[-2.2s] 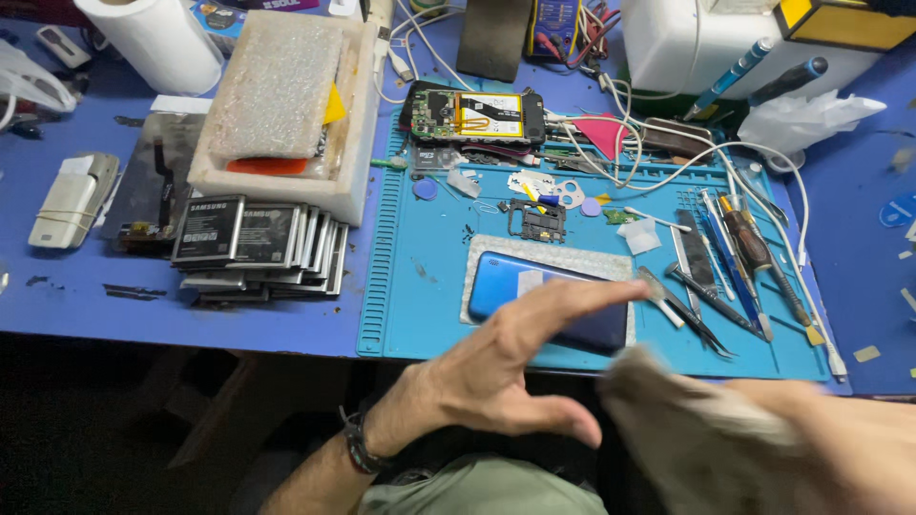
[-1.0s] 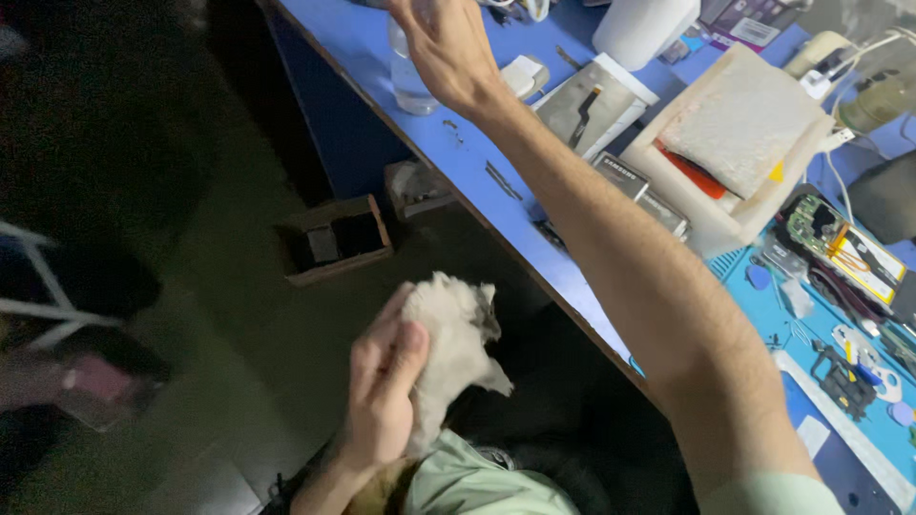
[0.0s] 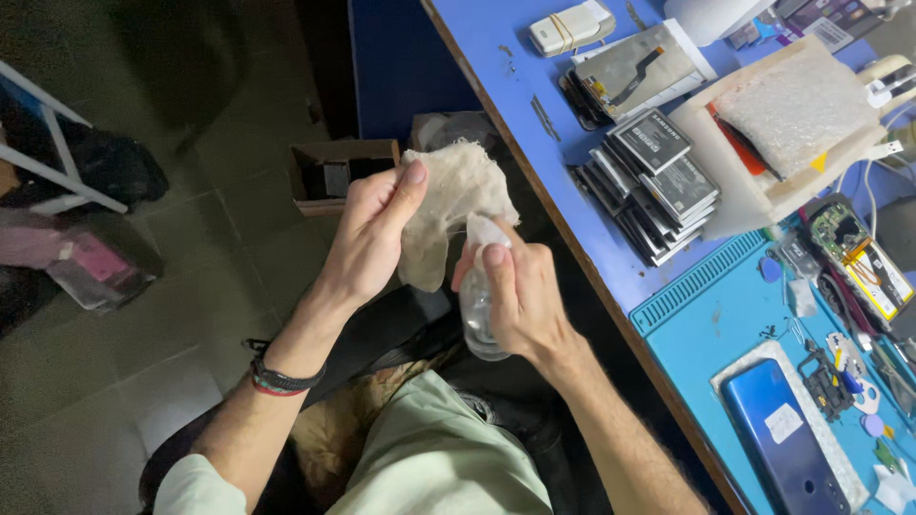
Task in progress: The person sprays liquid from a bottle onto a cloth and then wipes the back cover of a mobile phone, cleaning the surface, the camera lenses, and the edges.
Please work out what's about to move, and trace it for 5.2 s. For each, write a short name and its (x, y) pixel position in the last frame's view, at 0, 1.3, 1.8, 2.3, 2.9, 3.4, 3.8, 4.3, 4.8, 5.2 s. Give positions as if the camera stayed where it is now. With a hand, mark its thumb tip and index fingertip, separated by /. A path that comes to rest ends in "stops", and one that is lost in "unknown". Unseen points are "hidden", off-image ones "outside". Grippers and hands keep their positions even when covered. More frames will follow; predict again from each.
grey cleaning cloth: (448, 203) (457, 256) (565, 423) outside outside outside outside outside outside outside
clear spray bottle: (484, 293) outside (534, 18) (534, 18) hidden hidden hidden hidden hidden hidden
blue smartphone: (787, 443) (787, 443) (787, 443) (787, 443) (787, 443) (803, 465) (800, 462) stops
left hand: (420, 169)/(392, 214) (466, 208)/(426, 239) (597, 430)/(580, 421) outside outside (799, 513)/(859, 446) (799, 513)/(852, 440) (778, 510)/(851, 441) stops
right hand: (500, 247)/(460, 274) outside (596, 448)/(566, 382) outside outside outside outside/(831, 494) outside/(833, 501) outside/(844, 508) outside/(840, 500)

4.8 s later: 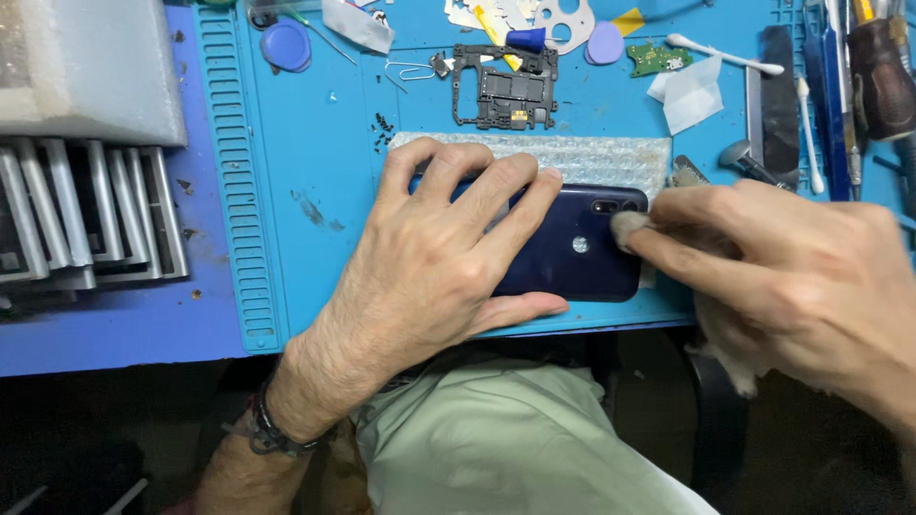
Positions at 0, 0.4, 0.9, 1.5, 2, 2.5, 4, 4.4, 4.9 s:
grey cleaning cloth: (694, 250) (693, 282) (684, 307) (583, 241) (585, 254) (597, 241) (640, 380) (630, 337) (800, 351)
right hand: (707, 250)/(624, 227) (695, 238)/(613, 222) (685, 245)/(610, 227) (636, 264)/(585, 233) (638, 275)/(595, 242) (681, 261)/(613, 229) (667, 343)/(638, 254) (674, 292)/(647, 204) (790, 296)/(832, 188)

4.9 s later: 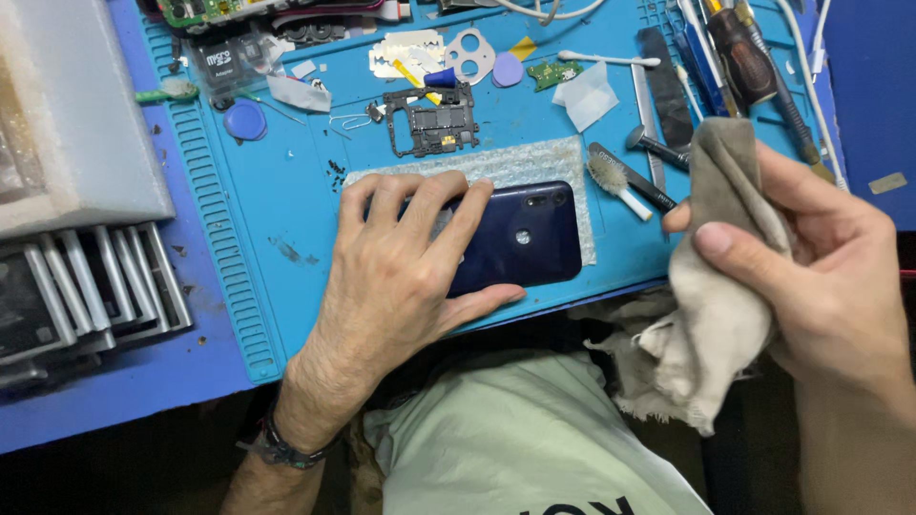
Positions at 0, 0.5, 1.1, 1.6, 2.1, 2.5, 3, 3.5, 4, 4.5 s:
grey cleaning cloth: (711, 293) (624, 368) (596, 354) (662, 314) (664, 323) (646, 332) (499, 262) (632, 306) (514, 249) (652, 314)
blue smartphone: (487, 240) (487, 245) (485, 244) (506, 244) (489, 263) (493, 270) (479, 272) (501, 259) (485, 254) (494, 256)
left hand: (531, 289)/(479, 187) (533, 295)/(479, 192) (530, 298)/(470, 195) (521, 302)/(489, 197) (527, 279)/(464, 243) (527, 278)/(470, 256) (490, 258)/(459, 262) (520, 295)/(459, 255) (517, 289)/(465, 232) (520, 296)/(463, 228)
right hand: (691, 248)/(707, 154) (595, 284)/(579, 228) (580, 261)/(568, 209) (628, 235)/(609, 197) (647, 256)/(609, 241) (619, 293)/(584, 259) (543, 288)/(508, 263) (625, 256)/(581, 246) (561, 258)/(529, 246) (660, 239)/(629, 237)

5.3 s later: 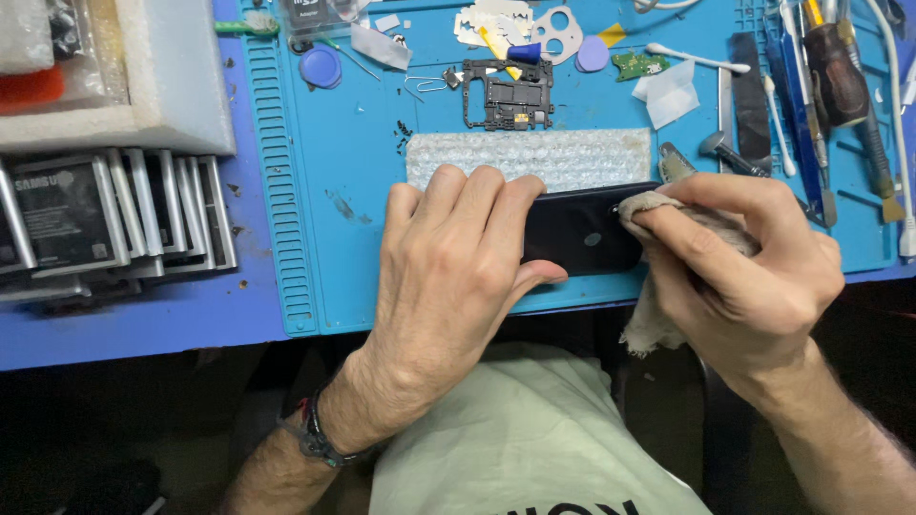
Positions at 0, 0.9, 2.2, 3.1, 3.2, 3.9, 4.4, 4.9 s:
grey cleaning cloth: (658, 286) (650, 286) (668, 297) (638, 300) (630, 305) (643, 311) stops
blue smartphone: (544, 233) (544, 226) (539, 222) (527, 217) stops
left hand: (563, 285)/(526, 196) (565, 282)/(528, 193) (570, 267)/(532, 151) (562, 256)/(531, 162) stops
right hand: (656, 205)/(646, 212) (644, 204)/(641, 211) (662, 231)/(659, 229) (676, 236)/(618, 200) (664, 217)/(614, 191) (673, 236)/(629, 204) (670, 220)/(619, 192) (661, 226)/(619, 196)

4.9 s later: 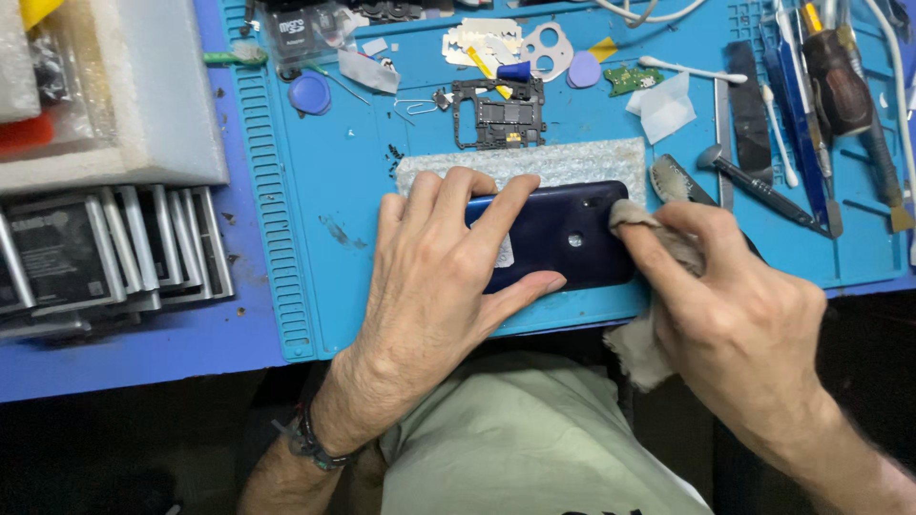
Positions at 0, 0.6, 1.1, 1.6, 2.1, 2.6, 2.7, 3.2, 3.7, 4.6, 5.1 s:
grey cleaning cloth: (641, 332) (646, 334) (632, 337) (511, 368) (517, 363) (528, 365) (592, 341) (577, 350) (546, 313) (565, 335) (556, 330)
blue smartphone: (527, 239) (534, 250) (543, 259) (548, 260) (498, 264) (500, 260) (522, 259) (466, 242) (473, 199) (511, 228) (498, 218)
left hand: (563, 273)/(527, 180) (565, 291)/(539, 174) (564, 284)/(525, 205) (512, 290)/(450, 258) (507, 294)/(446, 252) (514, 297)/(446, 249) (516, 303)/(449, 238) (448, 200)/(447, 169) (502, 190)/(488, 148) (550, 234)/(523, 235) (536, 232)/(514, 233)
right hand: (661, 241)/(618, 211) (687, 239)/(636, 211) (681, 237)/(629, 227) (506, 307)/(490, 279) (523, 307)/(503, 281) (533, 287)/(497, 264) (626, 259)/(576, 245) (589, 262)/(562, 246) (588, 189)/(525, 124) (605, 241)/(570, 203) (591, 251)/(560, 207)

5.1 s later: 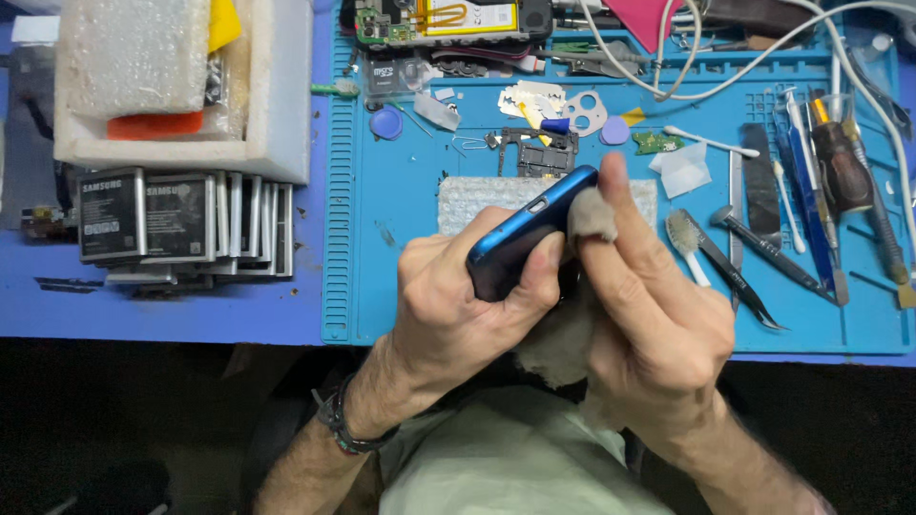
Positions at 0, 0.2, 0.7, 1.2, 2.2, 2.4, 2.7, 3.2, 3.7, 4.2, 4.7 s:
grey cleaning cloth: (563, 336) (561, 334) (582, 352) (582, 333) (608, 336) (498, 334) (595, 342) (586, 350) (576, 381) (481, 329) (588, 347)
blue smartphone: (527, 236) (525, 240) (558, 251) (539, 307) (565, 305) (575, 277) (563, 274) (555, 279) (573, 287) (576, 268) (556, 297)
left hand: (555, 250)/(537, 251) (553, 252)/(534, 250) (581, 271)/(565, 258) (581, 318)/(562, 300) (588, 321)/(592, 282) (560, 300)/(576, 278) (582, 298)/(587, 265) (578, 291)/(569, 275) (591, 298)/(585, 286) (555, 304)/(542, 315) (584, 322)/(572, 281)
right hand: (599, 273)/(577, 236) (601, 281)/(574, 246) (632, 301)/(660, 275) (606, 303)/(581, 295) (641, 307)/(613, 272) (531, 342)/(497, 323) (642, 263)/(636, 269) (622, 285)/(642, 251) (621, 311)/(637, 277) (538, 369)/(484, 318) (618, 303)/(581, 266)

